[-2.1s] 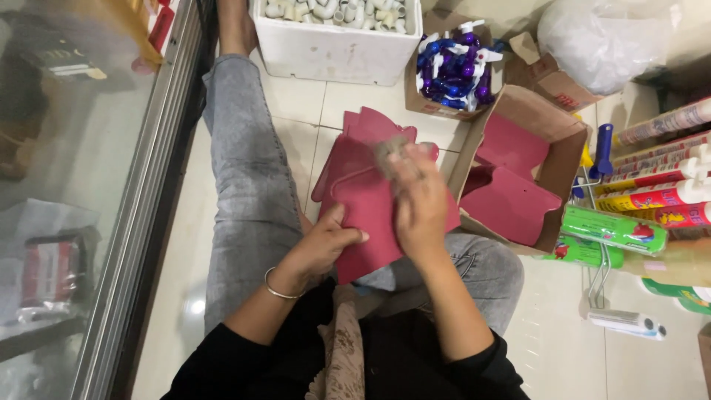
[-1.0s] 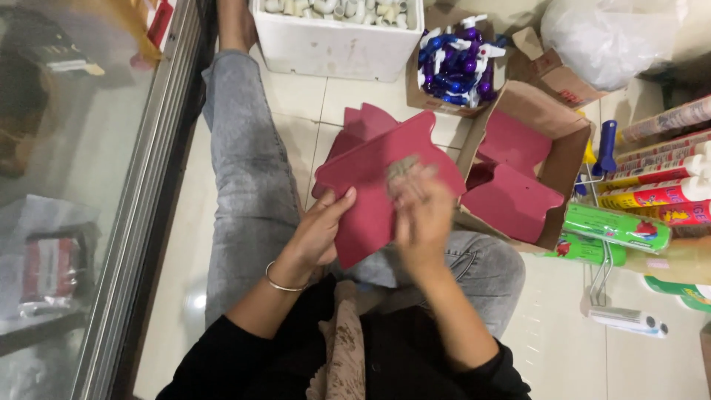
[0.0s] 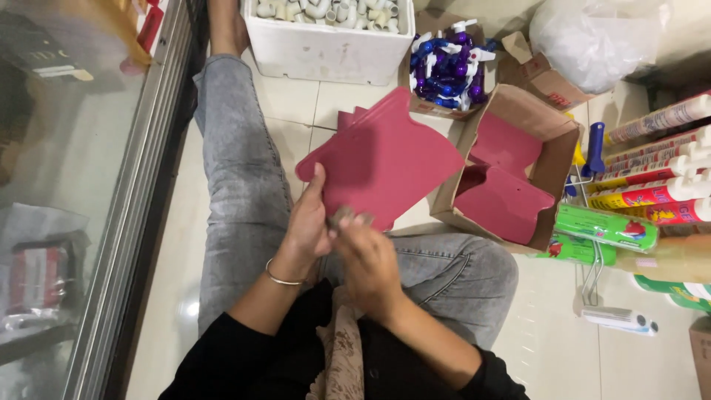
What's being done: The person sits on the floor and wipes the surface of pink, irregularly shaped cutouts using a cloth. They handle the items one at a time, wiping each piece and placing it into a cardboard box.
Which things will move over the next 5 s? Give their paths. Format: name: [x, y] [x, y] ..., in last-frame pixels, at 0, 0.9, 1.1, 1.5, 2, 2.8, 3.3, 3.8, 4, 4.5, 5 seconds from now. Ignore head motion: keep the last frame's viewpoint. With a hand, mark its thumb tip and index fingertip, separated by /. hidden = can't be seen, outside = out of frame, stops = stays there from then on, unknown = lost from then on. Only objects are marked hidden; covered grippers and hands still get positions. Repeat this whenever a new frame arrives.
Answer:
grey-brown wiping cloth: [342, 217] [420, 229] [344, 243] [376, 176] [415, 159] [419, 163] [397, 179] [432, 234] [438, 247] [527, 180] [527, 183]
pink plastic cutout: [380, 164] [391, 180] [379, 187] [394, 196] [386, 215] [378, 199] [361, 172] [375, 178] [411, 193] [519, 146] [507, 147]
left hand: [317, 160]/[355, 177] [344, 172]/[366, 183] [336, 176]/[348, 177] [339, 168]/[347, 174] [349, 188]/[370, 193] [323, 170]/[371, 183] [280, 152]/[336, 153] [361, 209]/[375, 185] [381, 214]/[412, 201] [337, 201]/[340, 182] [340, 200]/[343, 184]
right hand: [350, 246]/[334, 230] [407, 219]/[406, 215] [348, 270]/[338, 259] [367, 209]/[365, 179] [405, 187]/[407, 155] [415, 178]/[417, 153] [388, 202]/[381, 189] [459, 189]/[433, 187] [449, 199]/[448, 217] [537, 158]/[534, 166] [525, 150]/[532, 173]

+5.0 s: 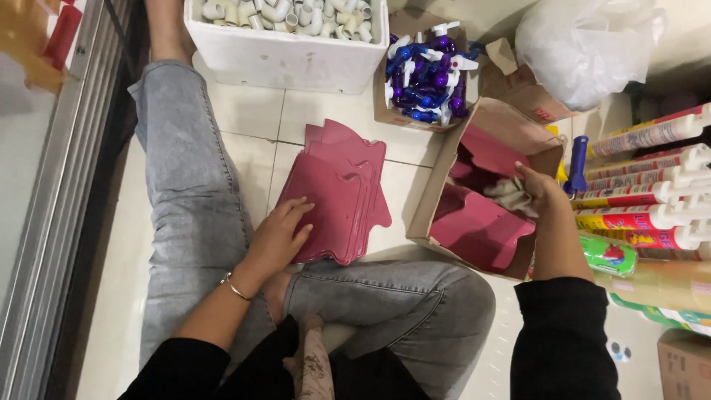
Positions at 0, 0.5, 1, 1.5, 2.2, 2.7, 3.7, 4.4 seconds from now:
grey-brown wiping cloth: [511, 196] [489, 191] hidden hidden [362, 254] [362, 252] [368, 230] [322, 233]
pink plastic cutout: [322, 203] [322, 203] [322, 203] [322, 203] [312, 204] [315, 216] [321, 294] [340, 312]
left hand: [310, 225]/[314, 205] [305, 220]/[307, 201] [308, 219]/[310, 199] [307, 218]/[308, 198] [309, 218]/[290, 200] [314, 226]/[302, 203] [310, 230]/[330, 236] [289, 229]/[339, 224]
right hand: [511, 162]/[517, 184] [484, 205]/[486, 202] [472, 163]/[482, 169] [467, 186]/[486, 169] [344, 246]/[356, 231] [353, 235]/[363, 227] [398, 208]/[395, 183] [320, 262]/[319, 230]

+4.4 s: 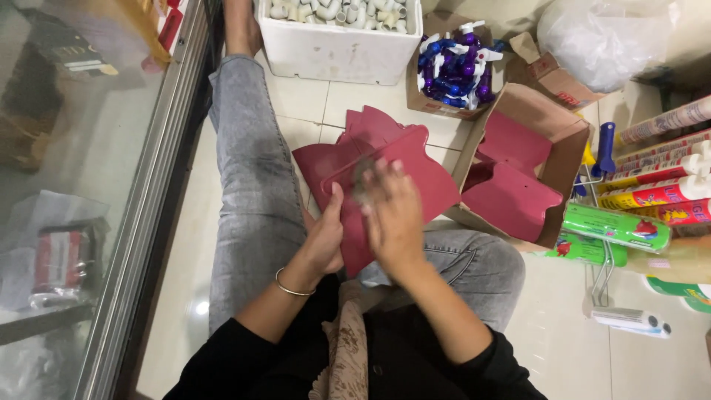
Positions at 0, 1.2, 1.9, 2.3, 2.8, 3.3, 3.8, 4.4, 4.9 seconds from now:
grey-brown wiping cloth: [367, 178] [392, 172] [438, 169] [418, 191] [488, 218] [384, 271] [437, 163] [453, 162] [393, 178]
pink plastic cutout: [394, 191] [385, 186] [379, 173] [378, 169] [439, 189] [390, 198] [399, 215] [400, 217] [423, 195]
left hand: [341, 170]/[379, 178] [322, 159]/[375, 167] [316, 162]/[357, 160] [310, 161]/[341, 162] [363, 189]/[377, 211] [345, 173]/[355, 170] [371, 173]/[398, 176] [364, 181]/[397, 179] [329, 164]/[393, 167]
right hand: [364, 204]/[365, 174] [394, 194]/[390, 180] [437, 189]/[436, 170] [417, 202]/[411, 199] [456, 193]/[474, 185] [370, 274]/[368, 269] [438, 167]/[442, 137] [445, 168]/[457, 142] [386, 192]/[385, 168]

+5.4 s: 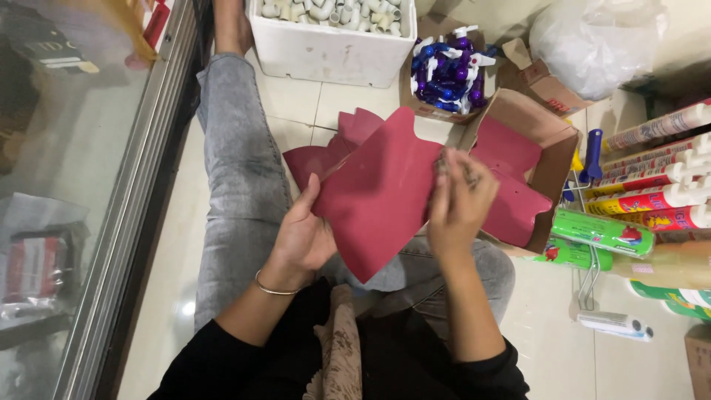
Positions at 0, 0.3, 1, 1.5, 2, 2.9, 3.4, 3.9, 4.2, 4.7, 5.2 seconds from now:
grey-brown wiping cloth: [453, 169] [350, 227] [456, 226] [529, 199] [522, 179] [505, 183] [389, 195] [368, 201] [417, 200] [355, 192] [366, 193]
pink plastic cutout: [378, 194] [388, 170] [374, 173] [525, 152] [509, 144] stops
pink plastic cutout: [308, 163] [308, 163] [308, 163] [308, 163] [308, 163] [308, 163] [347, 121] [341, 122] [367, 66] [411, 208] hidden
left hand: [313, 173]/[359, 173] [308, 164]/[354, 167] [357, 196]/[362, 174] [374, 210]/[378, 174] [351, 209]/[358, 190] [350, 204]/[355, 188] [342, 212]/[326, 196] [340, 201]/[319, 176] [353, 205]/[336, 182] [369, 228]/[383, 206] [383, 235]/[395, 217]
right hand: [444, 176]/[449, 153] [347, 243]/[336, 231] [462, 194]/[442, 200] [552, 168]/[542, 175] [536, 142]/[541, 176] [495, 181]/[497, 181] [382, 188]/[378, 180] [365, 192]/[367, 192] [411, 192]/[413, 192] [357, 210]/[355, 174] [360, 211]/[353, 180]

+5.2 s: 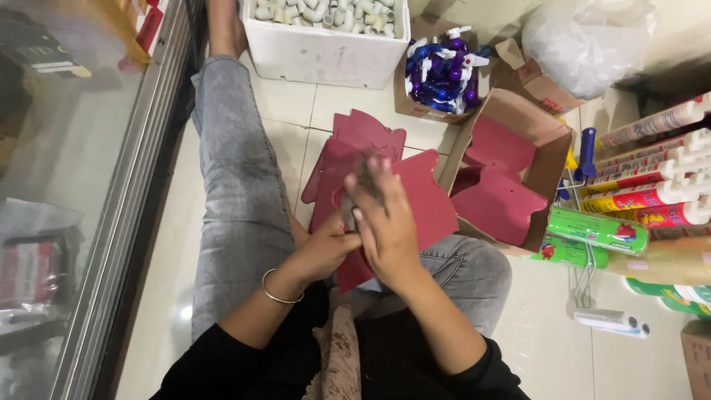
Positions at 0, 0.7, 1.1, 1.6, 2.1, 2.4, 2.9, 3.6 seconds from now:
grey-brown wiping cloth: [361, 191] [345, 195] [365, 190] [353, 203] [370, 192] [400, 181] [445, 220] [439, 195]
pink plastic cutout: [400, 211] [397, 208] [400, 206] [390, 165] [385, 153] [372, 159] [399, 175] [384, 199]
left hand: [378, 233]/[390, 215] [365, 241]/[349, 244] [380, 235]/[380, 205] [330, 176]/[370, 186] [318, 161]/[359, 160] [300, 158]/[342, 155] [332, 166]/[354, 170] [356, 175]/[376, 179]
right hand: [356, 209]/[348, 179] [348, 218]/[319, 201] [368, 216]/[343, 199] [343, 235]/[331, 217] [379, 203]/[369, 185] [399, 190]/[389, 177] [429, 184]/[443, 180] [422, 205]/[435, 164]

